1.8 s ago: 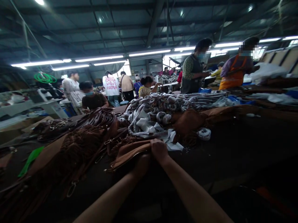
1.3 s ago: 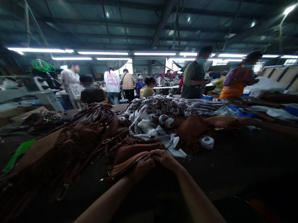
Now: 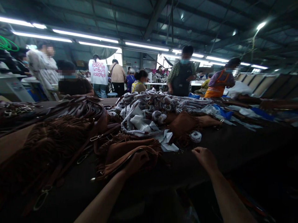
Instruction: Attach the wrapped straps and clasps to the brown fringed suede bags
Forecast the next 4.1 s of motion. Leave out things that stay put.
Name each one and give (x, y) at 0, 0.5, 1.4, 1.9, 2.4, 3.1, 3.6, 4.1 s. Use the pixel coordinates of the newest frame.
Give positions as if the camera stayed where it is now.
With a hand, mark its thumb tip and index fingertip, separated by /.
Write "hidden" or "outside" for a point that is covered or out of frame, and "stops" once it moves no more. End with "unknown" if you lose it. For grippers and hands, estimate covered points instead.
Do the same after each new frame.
left hand: (148, 158)/(148, 159) (148, 158)/(148, 159) (149, 159)/(149, 159) (148, 159)/(149, 158) (148, 158)/(149, 157) (147, 155)/(150, 153) (147, 157)/(148, 156) (141, 151)/(143, 149)
right hand: (191, 151)/(192, 153) (202, 156)/(201, 156) (171, 152)/(171, 155) (163, 142)/(163, 143) (160, 137)/(160, 138) (150, 157)/(151, 161) (149, 157)/(149, 158) (146, 158)/(147, 157)

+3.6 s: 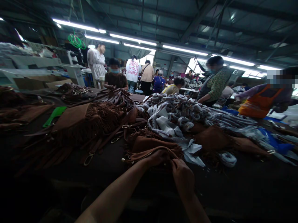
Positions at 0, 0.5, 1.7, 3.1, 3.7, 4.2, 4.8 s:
brown fringed suede bag: (153, 149) (151, 149) (154, 149) (154, 152) (155, 155) (159, 153) (159, 154)
coiled strap in white wrapping: hidden hidden hidden (147, 133) (139, 141) (143, 142) (143, 143)
left hand: (170, 159)/(171, 159) (166, 151)/(168, 150) unknown
right hand: (173, 160)/(172, 161) (171, 160)/(170, 159) (172, 153)/(170, 152) (172, 154)/(170, 152) (172, 152)/(170, 151) (170, 150)/(168, 150) (170, 149)/(168, 149)

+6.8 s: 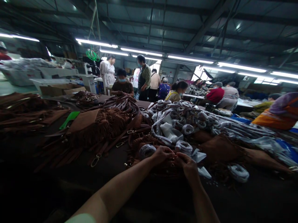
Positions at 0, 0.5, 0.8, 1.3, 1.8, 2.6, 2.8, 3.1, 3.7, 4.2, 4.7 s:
brown fringed suede bag: (161, 167) (160, 167) (160, 167) (160, 168) (157, 167) (156, 164) (159, 162) (167, 159) (159, 158) (158, 161) (156, 160)
coiled strap in white wrapping: (147, 151) (147, 151) (147, 151) (147, 151) (143, 150) (168, 167) (169, 183) (158, 209) hidden hidden hidden
left hand: (176, 155)/(175, 156) (175, 157)/(175, 157) (175, 159)/(175, 158) (175, 158)/(174, 159) (165, 154)/(166, 149) (164, 159)/(161, 160) (157, 170)/(161, 159) (157, 151)/(159, 150) (151, 159)/(152, 155) (131, 175)/(131, 171) (127, 167)/(126, 168)
right hand: (176, 157)/(176, 154) (176, 157)/(176, 155) (175, 157)/(175, 156) (174, 158)/(174, 157) (174, 159)/(173, 155) (177, 175)/(174, 162) (177, 182)/(173, 171) (171, 194)/(161, 188) (168, 168)/(168, 165) (147, 179)/(150, 177) (163, 179)/(164, 187)

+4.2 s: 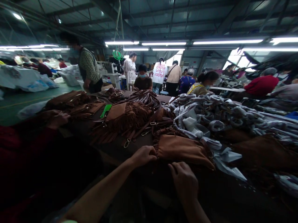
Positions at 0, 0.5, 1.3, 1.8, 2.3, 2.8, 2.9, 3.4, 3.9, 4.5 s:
short brown strap with gold clasp: hidden hidden hidden hidden hidden (176, 128) (191, 144) (215, 178) (219, 186) (210, 190)
left hand: (157, 158)/(156, 155) (153, 151)/(152, 152) (164, 153)/(167, 143) (170, 129)/(168, 127) (164, 126)/(161, 124) (177, 129)/(174, 131) (186, 149)/(184, 151) (214, 176)/(212, 175) (222, 177)/(216, 179) (215, 182)/(208, 190)
right hand: (171, 165)/(174, 164) (187, 168)/(188, 175) (207, 172)/(204, 166) (203, 172)/(201, 167) (204, 172)/(202, 170) (208, 163)/(200, 162) (211, 156)/(196, 154) (219, 181)/(210, 188) (218, 190)/(216, 181) (213, 198)/(212, 188)

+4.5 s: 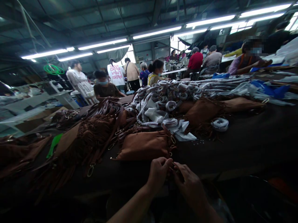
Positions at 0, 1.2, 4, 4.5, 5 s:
brown fringed suede bag: (74, 138) (74, 138) (68, 139) (65, 140) (91, 133)
short brown strap with gold clasp: (172, 167) (171, 154) hidden hidden hidden
left hand: (172, 158)/(172, 167) (169, 156)/(169, 155) (67, 148)/(67, 145) (62, 148)/(64, 146) (101, 129)/(102, 131)
right hand: (176, 173)/(174, 164) (175, 153)/(171, 148) unknown

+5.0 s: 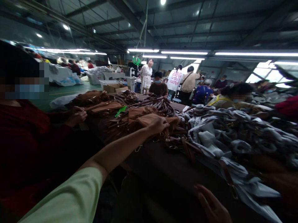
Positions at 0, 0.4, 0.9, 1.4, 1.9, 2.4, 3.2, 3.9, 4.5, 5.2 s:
brown fringed suede bag: (157, 122) (196, 160) (207, 167) (204, 167) (206, 161) (209, 168) (216, 172) (209, 167) (209, 167) (205, 165)
left hand: (169, 126)/(167, 126) (210, 177)/(211, 179) (198, 184)/(202, 177) (204, 180)/(203, 179) (181, 149)/(181, 148) (221, 201)/(211, 205) (175, 160)/(166, 163) (213, 193)/(217, 195) (227, 188)/(233, 189) (223, 185)/(224, 183)
right hand: (196, 198)/(197, 184) (205, 182)/(203, 181) (222, 182)/(217, 179) (226, 189)/(231, 178) (210, 178)/(211, 173) (218, 183)/(222, 180) (217, 207)/(215, 192) (223, 187)/(217, 183) (228, 185)/(221, 181) (227, 184)/(221, 183)

